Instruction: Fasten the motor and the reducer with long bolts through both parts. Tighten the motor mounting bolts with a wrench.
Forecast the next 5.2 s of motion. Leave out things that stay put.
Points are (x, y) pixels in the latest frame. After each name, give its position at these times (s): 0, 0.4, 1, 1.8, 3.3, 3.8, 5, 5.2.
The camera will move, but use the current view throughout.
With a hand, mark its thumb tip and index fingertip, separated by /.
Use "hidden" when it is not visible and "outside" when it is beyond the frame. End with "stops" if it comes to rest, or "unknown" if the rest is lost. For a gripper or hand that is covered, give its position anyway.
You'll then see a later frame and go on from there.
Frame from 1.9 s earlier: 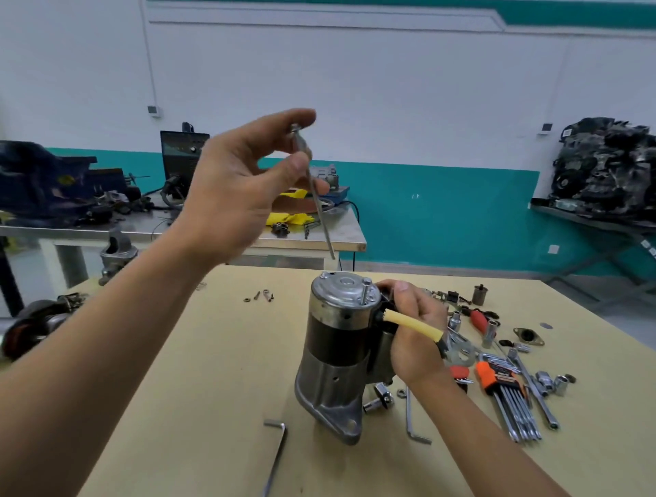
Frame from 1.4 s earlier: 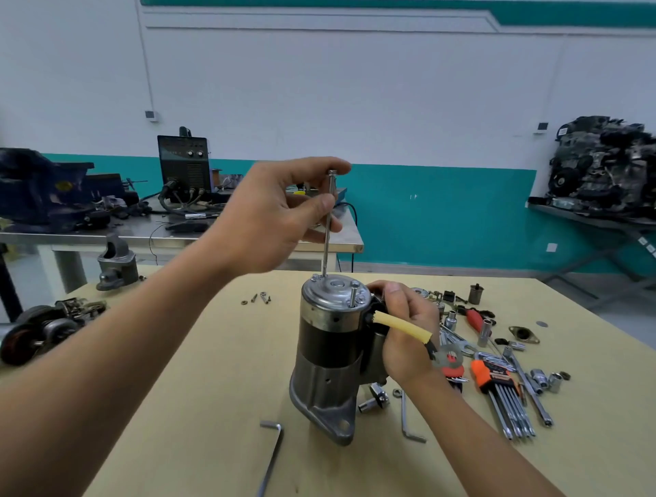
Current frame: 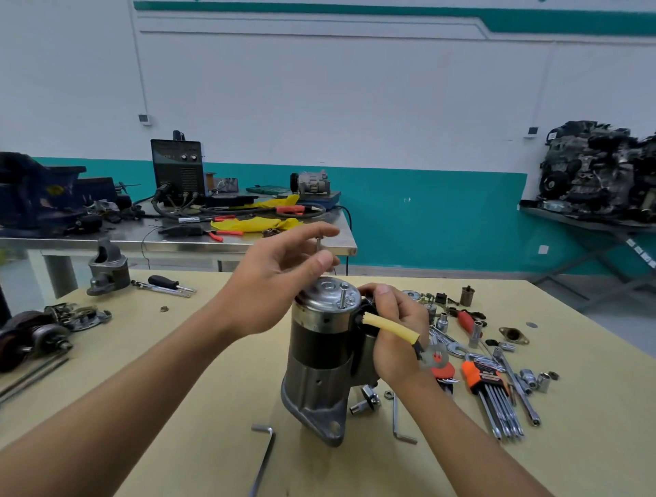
starter motor with yellow cable: (324, 357) (324, 358) (323, 356) (319, 358) (321, 355) (321, 354) (278, 360) (269, 355)
long steel bolt: (318, 256) (316, 263) (317, 265) (315, 256) hidden (314, 270) (305, 290) (305, 290)
red-handled ratchet wrench: (369, 396) (369, 396) (369, 396) (369, 396) (369, 396) (369, 396) (362, 398) (355, 375)
left hand: (327, 252)/(340, 235) (320, 231)/(327, 240) (328, 230)/(330, 232) (345, 334)/(335, 291) (322, 252)/(325, 261) (314, 251)/(340, 257) (301, 370)/(299, 306) (291, 366)/(290, 309)
right hand: (379, 279)/(354, 287) (379, 281)/(353, 286) (381, 282)/(353, 287) (373, 286)/(350, 295) (376, 284)/(352, 290) (377, 285)/(352, 292) (374, 379)/(381, 380) (366, 384)/(381, 384)

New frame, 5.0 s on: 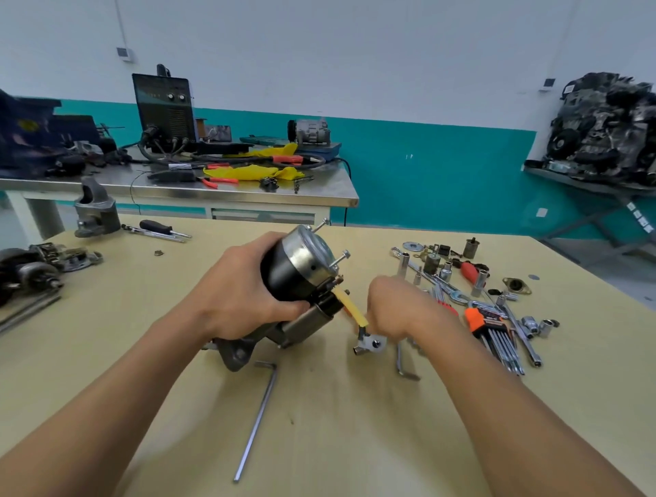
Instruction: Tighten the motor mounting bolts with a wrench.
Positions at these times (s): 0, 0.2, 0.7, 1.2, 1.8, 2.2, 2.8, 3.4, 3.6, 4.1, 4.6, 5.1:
starter motor with yellow cable: (282, 297) (272, 293) (271, 298) (278, 295) (295, 317) (287, 334) (272, 335) (264, 333) (265, 332) (265, 330) (263, 332) (260, 331)
long steel bolt: (339, 259) (339, 259) (339, 259) (339, 259) (339, 259) (339, 259) (359, 294) (354, 295) stops
red-handled ratchet wrench: (367, 336) (361, 314) (358, 178) (397, 211) (398, 205) (408, 254) (398, 262) (386, 261) (381, 272) (374, 276) (373, 271) (381, 262)
left hand: (306, 307)/(304, 243) (295, 304)/(293, 247) (328, 280)/(320, 217) (335, 265)/(336, 261) (365, 296)/(374, 267) (368, 313)/(356, 303) (366, 310)/(357, 305) (372, 302)/(362, 295) (374, 302)/(372, 297) (377, 307)/(368, 301) (376, 311)/(363, 301) (372, 300)/(351, 308)
right hand: (377, 321)/(385, 322) (369, 326)/(385, 325) (357, 205)/(355, 214) (390, 229)/(390, 244) (387, 241)/(383, 248) (394, 272)/(392, 287) (386, 290)/(377, 290) (383, 289)/(370, 288) (379, 289)/(364, 297) (377, 287)/(366, 297) (374, 290)/(365, 300) (372, 292)/(365, 307)

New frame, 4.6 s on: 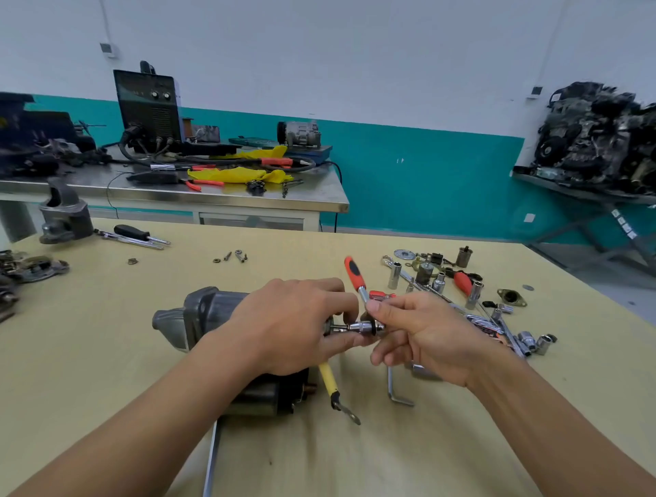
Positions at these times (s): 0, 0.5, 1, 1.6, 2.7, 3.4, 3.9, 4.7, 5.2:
starter motor with yellow cable: (241, 356) (237, 355) (235, 356) (228, 341) stops
red-handled ratchet wrench: (363, 293) (371, 283) (372, 276) (371, 281) (388, 282) (394, 337) (387, 354) (370, 282) (368, 286)
left hand: (366, 332)/(353, 318) (362, 320)/(339, 326) (338, 301)/(336, 296) (359, 327)/(352, 320) (360, 326)/(348, 326) (360, 326)/(345, 324) (360, 325)/(344, 326) (358, 327)/(352, 322) (359, 330)/(351, 323)
right hand: (364, 309)/(354, 318) (362, 311)/(354, 325) (363, 314)/(352, 318) (363, 319)/(351, 325) (360, 346)/(354, 328) (361, 349)/(349, 325) (361, 354)/(350, 328) (357, 320)/(354, 337) (353, 321)/(351, 339)

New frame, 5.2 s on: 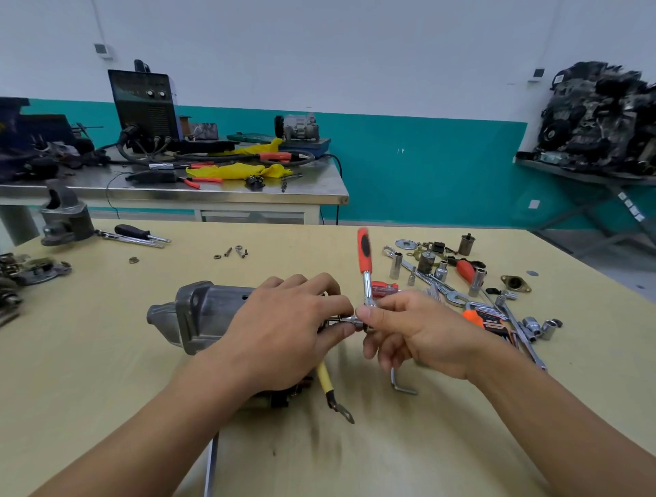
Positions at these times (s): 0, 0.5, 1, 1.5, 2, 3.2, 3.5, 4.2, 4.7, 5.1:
red-handled ratchet wrench: (367, 276) (367, 276) (366, 277) (365, 280) (361, 283) (381, 279) (380, 274) (360, 284) (361, 292) (368, 268)
right hand: (352, 311)/(351, 330) (355, 311)/(353, 331) (355, 314)/(350, 331) (354, 311)/(351, 330) (352, 314)/(348, 334) (345, 334)/(348, 322) (348, 334)/(350, 323) (348, 303)/(346, 331) (350, 306)/(347, 332) (348, 317)/(346, 328)

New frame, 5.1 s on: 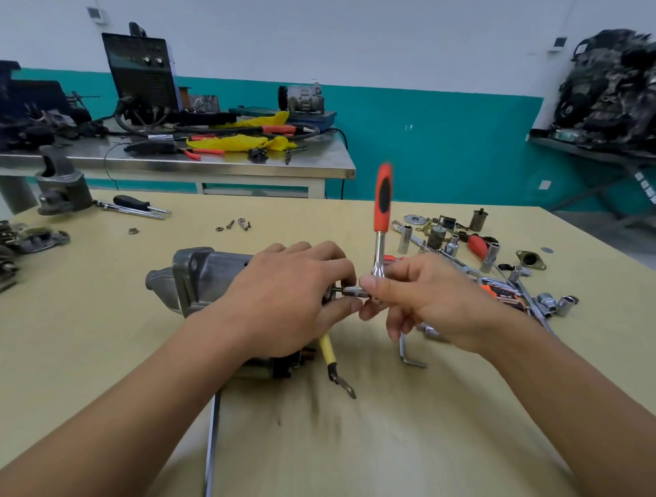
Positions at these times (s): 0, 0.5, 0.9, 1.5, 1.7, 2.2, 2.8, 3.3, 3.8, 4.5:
red-handled ratchet wrench: (380, 234) (375, 246) (391, 261) (368, 268) (397, 290) (400, 287) (386, 242) (374, 232) (373, 235) (395, 277)
right hand: (359, 284)/(355, 298) (360, 275)/(357, 301) (358, 306)/(352, 288) (358, 273)/(353, 302) (361, 313)/(352, 287) (357, 310)/(352, 286) (353, 295)/(351, 290) (354, 278)/(353, 294) (356, 278)/(353, 295) (356, 306)/(349, 288)

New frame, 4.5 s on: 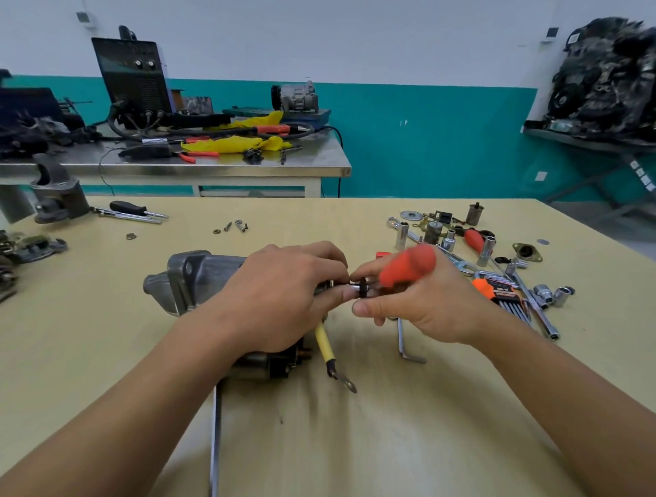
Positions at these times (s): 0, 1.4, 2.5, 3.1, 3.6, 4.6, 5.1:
red-handled ratchet wrench: (392, 275) (385, 298) (364, 253) (361, 255) (356, 265) stops
right hand: (353, 305)/(346, 287) (349, 308)/(344, 286) (350, 277)/(347, 302) (349, 275)/(343, 303) (345, 271)/(341, 306) stops

